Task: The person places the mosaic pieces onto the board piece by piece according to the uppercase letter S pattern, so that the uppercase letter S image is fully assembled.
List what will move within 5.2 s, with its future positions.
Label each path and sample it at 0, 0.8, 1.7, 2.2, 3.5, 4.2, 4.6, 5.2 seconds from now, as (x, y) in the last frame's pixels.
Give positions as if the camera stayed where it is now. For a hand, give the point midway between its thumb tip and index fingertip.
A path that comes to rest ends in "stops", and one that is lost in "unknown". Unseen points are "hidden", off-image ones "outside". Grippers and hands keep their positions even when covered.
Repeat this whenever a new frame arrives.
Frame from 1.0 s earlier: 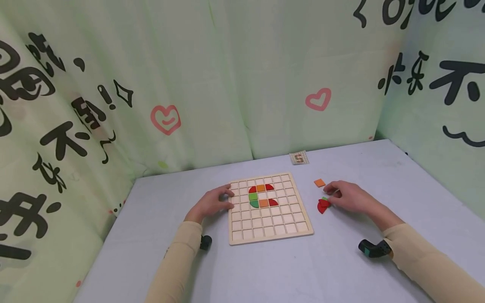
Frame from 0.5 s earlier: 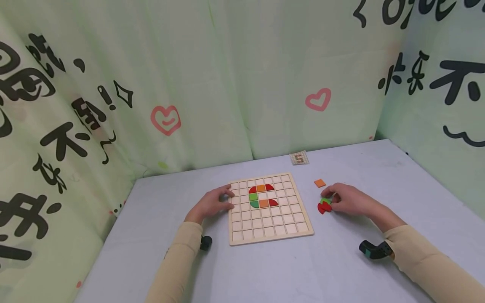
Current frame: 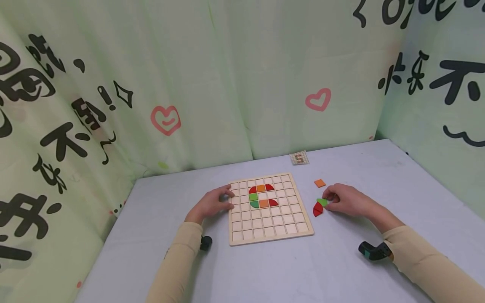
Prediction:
green square tile: (322, 202) (323, 201) (320, 196) (309, 199) (285, 212) (279, 212) stops
right hand: (329, 203) (325, 202) (323, 197) (312, 198) (287, 212) (282, 211) stops

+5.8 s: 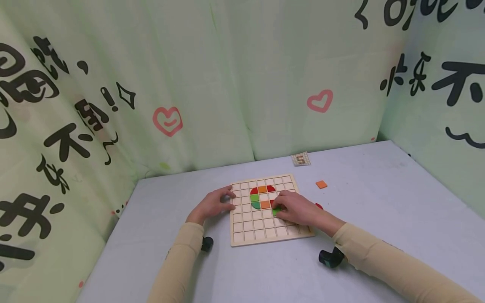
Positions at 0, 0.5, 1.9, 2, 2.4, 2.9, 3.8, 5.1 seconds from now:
red quarter-circle tile: hidden hidden (319, 208) (319, 208) (318, 207) (315, 207) (313, 207) (289, 216)
right hand: (280, 211) (287, 209) (323, 207) (322, 207) (319, 208) (320, 208) (316, 207) (292, 216)

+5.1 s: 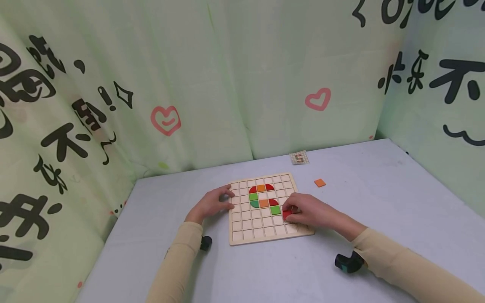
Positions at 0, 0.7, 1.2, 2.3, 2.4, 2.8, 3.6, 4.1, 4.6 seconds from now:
red quarter-circle tile: (287, 215) (277, 219) stops
right hand: (290, 215) (282, 218) (281, 218) (292, 213) (296, 211) (318, 192) (330, 183) (324, 183) (321, 184)

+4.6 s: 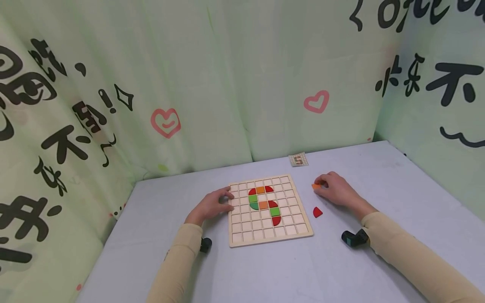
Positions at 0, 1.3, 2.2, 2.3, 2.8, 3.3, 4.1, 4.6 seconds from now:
orange square tile: (316, 186) (307, 186) (288, 199) (286, 200) (277, 213) (271, 220) (268, 222) (267, 222)
right hand: (320, 186) (310, 187) (291, 199) (289, 200) (280, 213) (274, 220) stops

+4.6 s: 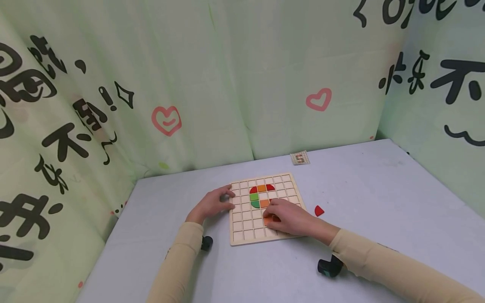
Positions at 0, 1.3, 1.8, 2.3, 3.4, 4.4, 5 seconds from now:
red quarter-circle tile: (319, 210) (319, 210) (318, 210) (317, 209) (316, 209) (314, 208) (307, 204)
right hand: (272, 220) (278, 213) (300, 206) (319, 207) (318, 209) (318, 209) (310, 205)

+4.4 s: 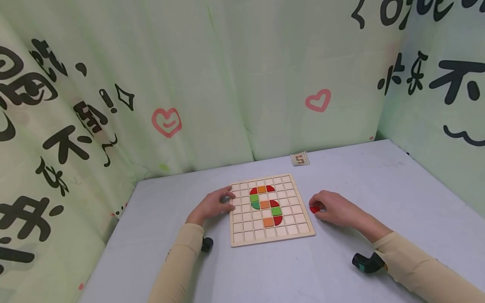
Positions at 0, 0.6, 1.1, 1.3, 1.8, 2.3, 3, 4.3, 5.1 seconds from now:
red quarter-circle tile: (314, 209) (307, 205) (295, 206) (289, 208) (276, 213) (271, 215) (268, 217) (258, 222) hidden
right hand: (318, 209) (310, 206) (299, 206) (293, 208) (279, 214) (275, 215) (271, 218) (262, 223) unknown

